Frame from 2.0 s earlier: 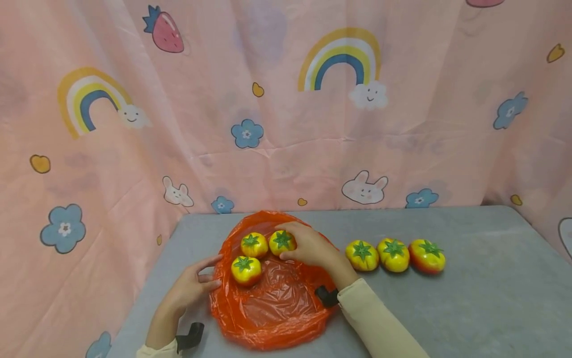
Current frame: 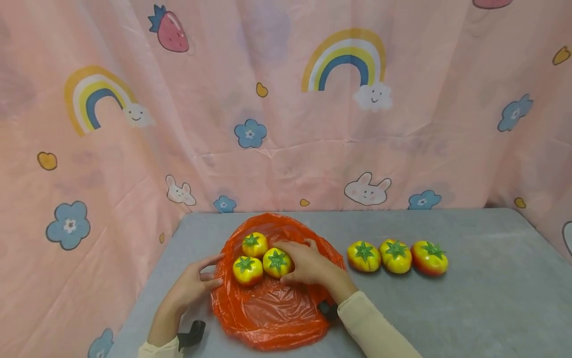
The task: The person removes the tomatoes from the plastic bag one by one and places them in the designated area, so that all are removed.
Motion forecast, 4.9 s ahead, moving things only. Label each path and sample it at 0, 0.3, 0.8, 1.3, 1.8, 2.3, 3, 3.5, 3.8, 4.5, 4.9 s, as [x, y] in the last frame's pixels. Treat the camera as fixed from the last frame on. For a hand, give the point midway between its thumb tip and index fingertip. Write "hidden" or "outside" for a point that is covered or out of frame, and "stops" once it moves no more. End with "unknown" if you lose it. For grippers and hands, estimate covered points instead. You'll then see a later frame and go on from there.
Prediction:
yellow tomato with green top: [277, 263] [277, 262] [280, 263] [287, 268] [295, 278] [308, 288] [307, 306] [326, 296] [338, 289] [366, 280] [371, 286]
right hand: [284, 261] [284, 261] [287, 261] [294, 264] [302, 276] [312, 288] [309, 305] [330, 294] [343, 287] [370, 279] [379, 285]

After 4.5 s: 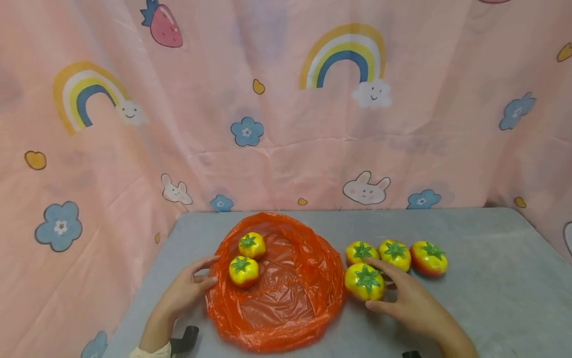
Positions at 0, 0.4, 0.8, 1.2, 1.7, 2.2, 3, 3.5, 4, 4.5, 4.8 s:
yellow tomato with green top: [365, 282] [370, 288] stops
right hand: [369, 281] [377, 287] [381, 289] [381, 285] [382, 283] [385, 281] [288, 258] [258, 262] [248, 269] [249, 274] [254, 276]

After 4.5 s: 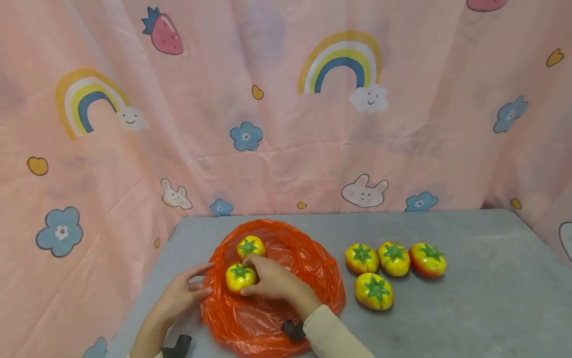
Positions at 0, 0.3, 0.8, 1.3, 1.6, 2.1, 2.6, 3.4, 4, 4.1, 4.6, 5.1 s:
yellow tomato with green top: [240, 278] [246, 280] [255, 282] [255, 282] [256, 282] [270, 287] [286, 298] [308, 313] [331, 301] [334, 301] [352, 291] [377, 281]
right hand: [249, 277] [255, 280] [260, 281] [265, 280] [264, 279] [279, 284] [295, 295] [315, 311] [338, 298] [339, 298] [359, 288] [384, 278]

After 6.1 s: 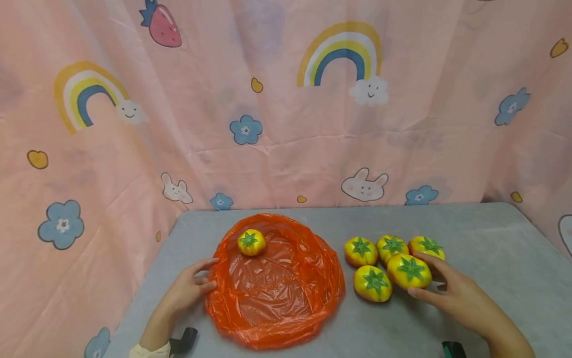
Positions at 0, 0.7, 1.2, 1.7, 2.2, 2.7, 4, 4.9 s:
yellow tomato with green top: [409, 272] [408, 281] stops
yellow tomato with green top: [251, 243] [251, 243] [251, 243] [251, 243] [251, 243] [251, 243] [250, 243] [249, 258]
right hand: [418, 267] [414, 276] [414, 278] [416, 278] [413, 266] [328, 250] [261, 243] [257, 256]

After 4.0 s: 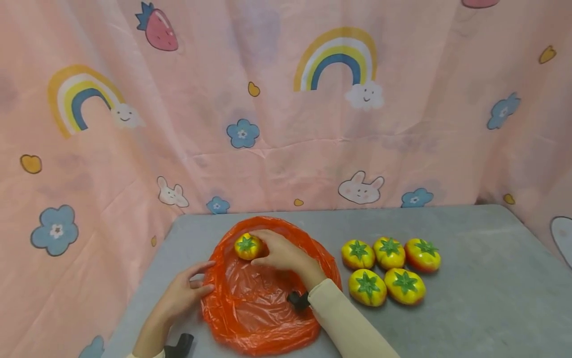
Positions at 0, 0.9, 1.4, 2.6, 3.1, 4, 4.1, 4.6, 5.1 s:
yellow tomato with green top: [248, 247] [247, 261] [245, 265] [254, 264] [260, 265] [290, 278] [293, 281] [306, 297] [311, 296]
right hand: [258, 246] [255, 260] [253, 263] [262, 261] [269, 262] [298, 276] [300, 279] [313, 293] [318, 293]

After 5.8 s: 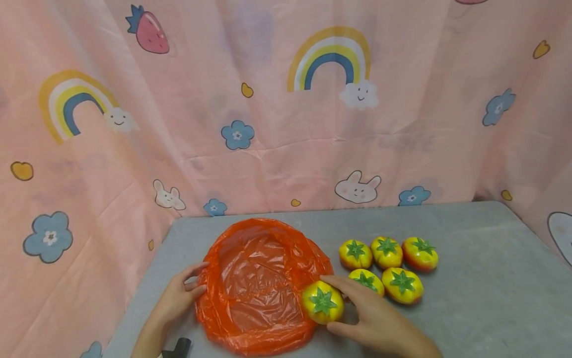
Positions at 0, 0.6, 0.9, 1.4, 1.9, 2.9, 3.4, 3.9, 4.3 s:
yellow tomato with green top: [323, 302] [335, 304] [342, 304] [364, 292] [397, 280] [447, 278] [446, 283] [443, 288] [442, 287]
right hand: [326, 300] [339, 304] [345, 302] [368, 290] [405, 277] [452, 273] [451, 279] [447, 283] [446, 283]

